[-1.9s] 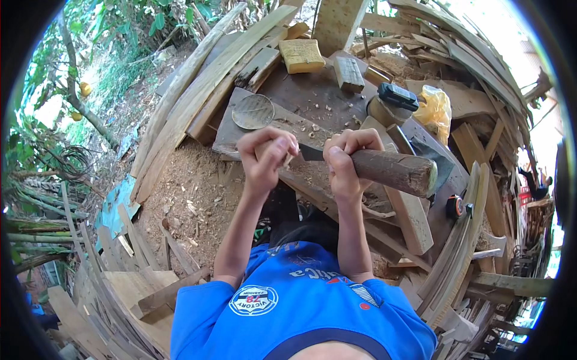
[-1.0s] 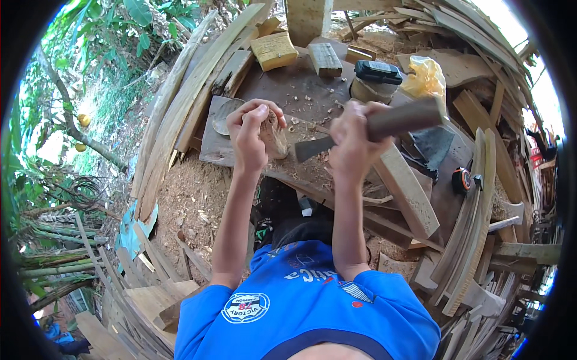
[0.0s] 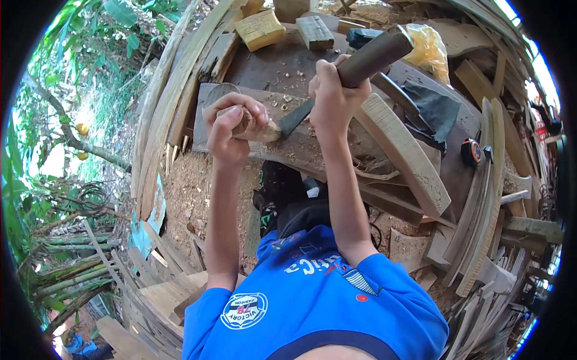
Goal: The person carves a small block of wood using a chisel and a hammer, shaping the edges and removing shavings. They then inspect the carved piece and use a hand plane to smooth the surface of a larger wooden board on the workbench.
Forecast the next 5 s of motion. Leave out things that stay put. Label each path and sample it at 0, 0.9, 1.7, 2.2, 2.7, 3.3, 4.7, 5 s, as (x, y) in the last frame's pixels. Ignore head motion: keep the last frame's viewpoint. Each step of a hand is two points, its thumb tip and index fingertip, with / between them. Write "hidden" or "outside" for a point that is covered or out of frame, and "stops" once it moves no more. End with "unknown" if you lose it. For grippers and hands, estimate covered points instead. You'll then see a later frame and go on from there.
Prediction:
small carved wood block: (256, 129) (255, 128) (259, 114) (241, 134) (246, 130) (243, 133) (253, 157) (252, 159)
large wooden-handled chisel: (338, 81) (415, 128) (391, 102) (440, 118) (414, 108) (353, 105) (338, 139) (364, 150)
left hand: (233, 110)/(254, 112) (234, 108)/(253, 106) (238, 89)/(257, 87) (199, 128)/(218, 124) (230, 124)/(249, 123) (199, 104)/(230, 112) (269, 184)/(261, 176) (258, 188)/(258, 178)
right hand: (321, 66)/(330, 73) (443, 110)/(469, 115) (373, 73)/(382, 78) (420, 75)/(421, 85) (424, 79)/(433, 85) (341, 84)/(355, 86) (294, 129)/(313, 124) (367, 149)/(399, 100)

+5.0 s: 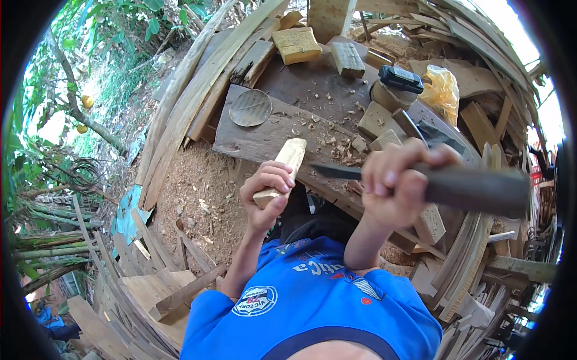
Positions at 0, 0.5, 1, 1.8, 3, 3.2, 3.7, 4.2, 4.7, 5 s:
small carved wood block: (283, 169) (294, 175) (290, 170) (287, 174) (316, 164) (328, 161) (350, 142) (335, 144) (318, 148) (330, 146)
large wooden-handled chisel: (410, 182) (381, 213) (381, 183) (368, 197) (446, 215) (456, 210) (494, 206) (508, 229) (495, 207) (460, 175)
left hand: (286, 198)/(285, 188) (312, 194)/(307, 190) (302, 195)/(300, 189) (297, 200)/(297, 193) (297, 151)/(306, 148) (315, 137)/(322, 144) (352, 142)/(353, 130) (333, 137)/(337, 128) (299, 133)/(304, 129) (317, 133)/(316, 135)
right hand: (415, 182)/(439, 149) (356, 197)/(383, 199) (358, 173)/(381, 172) (331, 177)/(351, 171) (467, 211)/(488, 200) (475, 216)/(498, 188) (524, 216)/(549, 191) unknown

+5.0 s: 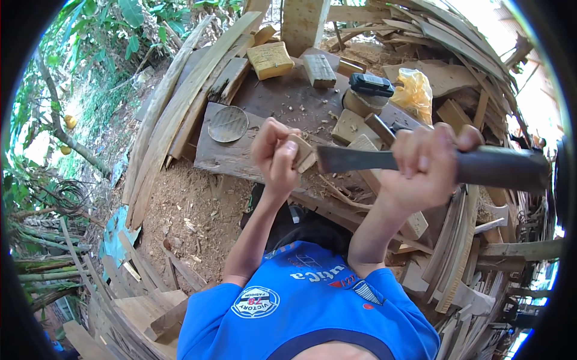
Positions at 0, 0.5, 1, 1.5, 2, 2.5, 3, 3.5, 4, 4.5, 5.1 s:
small carved wood block: (302, 154) (308, 152) (320, 148) (317, 143) (315, 147) (315, 134) (314, 152) (336, 143) (327, 138) (339, 136) (324, 137)
large wooden-handled chisel: (424, 164) (431, 172) (436, 185) (393, 187) (421, 179) (390, 187) (476, 231) (402, 183) (477, 217) (411, 144) (416, 159)
left hand: (288, 143)/(288, 145) (300, 140)/(293, 144) (314, 141)/(303, 143) (309, 134)/(310, 135) (334, 140)/(319, 135) (311, 120)/(306, 122) (301, 140)/(299, 136) (329, 135)/(338, 131) (322, 125)/(330, 121) (333, 117)/(337, 120) (318, 109)/(323, 111)
right hand: (465, 177)/(466, 167) (447, 159)/(470, 159) (455, 182)/(476, 177) (368, 148)/(400, 160) (444, 174)/(449, 173) (377, 150)/(400, 157) (492, 223)/(501, 226) (387, 148)/(415, 157) (515, 251)/(516, 245) (414, 119)/(417, 127) (429, 133)/(449, 138)

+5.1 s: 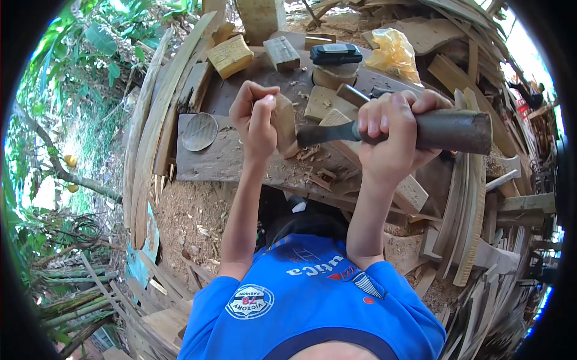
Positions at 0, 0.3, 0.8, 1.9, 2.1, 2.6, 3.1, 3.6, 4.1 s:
small carved wood block: (284, 124) (289, 126) (293, 128) (286, 130) (293, 124) (259, 118) (266, 95) (252, 115) (255, 112)
large wooden-handled chisel: (383, 130) (478, 177) (425, 171) (353, 128) (355, 118) (298, 79) (313, 35) (274, 80) (391, 99)
left hand: (270, 97)/(277, 97) (274, 99)/(279, 103) (275, 107)/(279, 106) (272, 110)/(277, 110) (280, 113)/(292, 108) (247, 93)/(261, 91) (242, 79)/(260, 80) (236, 79)/(257, 82) (237, 90)/(254, 89)
right hand: (394, 94)/(422, 95) (489, 150)/(492, 166) (480, 167)/(490, 176) (338, 84)/(363, 83) (331, 83)/(355, 83) (283, 48)/(295, 67) (265, 13)/(287, 29) (251, 69)/(262, 73) (322, 86)/(337, 91)

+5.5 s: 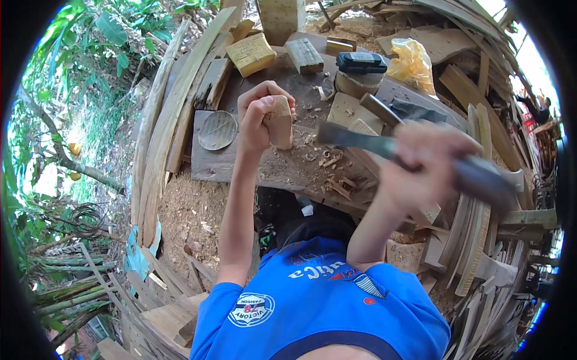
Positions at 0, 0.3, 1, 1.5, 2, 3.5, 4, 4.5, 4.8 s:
small carved wood block: (280, 121) (278, 118) (272, 115) (295, 135) (298, 134) (247, 158) (265, 158) (282, 149) (263, 157)
large wooden-handled chisel: (415, 157) (353, 133) (337, 119) (373, 151) (361, 144) (374, 156) (430, 186) (436, 177) (433, 176)
left hand: (270, 98)/(288, 101) (269, 100)/(282, 100) (255, 89)/(266, 90) (285, 107)/(292, 113) (283, 111)/(293, 114) (195, 151)/(212, 143) (227, 148)/(245, 142) (272, 141)/(281, 131) (228, 152)/(243, 139)
right hand: (446, 144)/(450, 153) (352, 110)/(367, 115) (337, 99)/(347, 107) (365, 118)/(384, 121) (387, 135)/(398, 141) (361, 133)/(384, 136) (475, 190)/(466, 183) (474, 195)/(473, 196) (475, 205)/(475, 207)

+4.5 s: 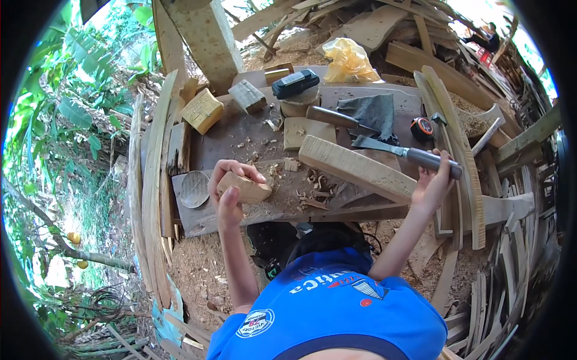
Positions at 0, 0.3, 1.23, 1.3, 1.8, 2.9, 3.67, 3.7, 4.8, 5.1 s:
small carved wood block: (244, 188) (233, 200) (216, 282) (215, 282) (208, 307) (225, 239) (223, 232) (223, 232) (233, 231) (234, 230)
large wooden-handled chisel: (408, 154) (406, 154) (397, 160) stops
round sanding disc: (195, 189) (195, 189) (195, 189) (195, 189) (192, 191) (225, 225) (211, 223) (221, 216) (231, 212) (233, 205)
left hand: (232, 185)/(240, 173) (203, 205)/(213, 190) (161, 300)/(173, 294) (162, 306)/(172, 298) (197, 338)/(183, 326) (243, 242)/(220, 231) (238, 235)/(213, 228) (236, 235)/(212, 227) (244, 231)/(220, 229) (245, 229)/(220, 228)
right hand: (446, 153)/(447, 154) (453, 161)/(455, 163) (263, 266)/(250, 256) (261, 252)/(250, 245) (198, 197)/(188, 181) (244, 206)/(233, 200) (238, 202)/(243, 207) (243, 194)/(243, 197) (254, 193)/(261, 204) (256, 184)/(259, 195)

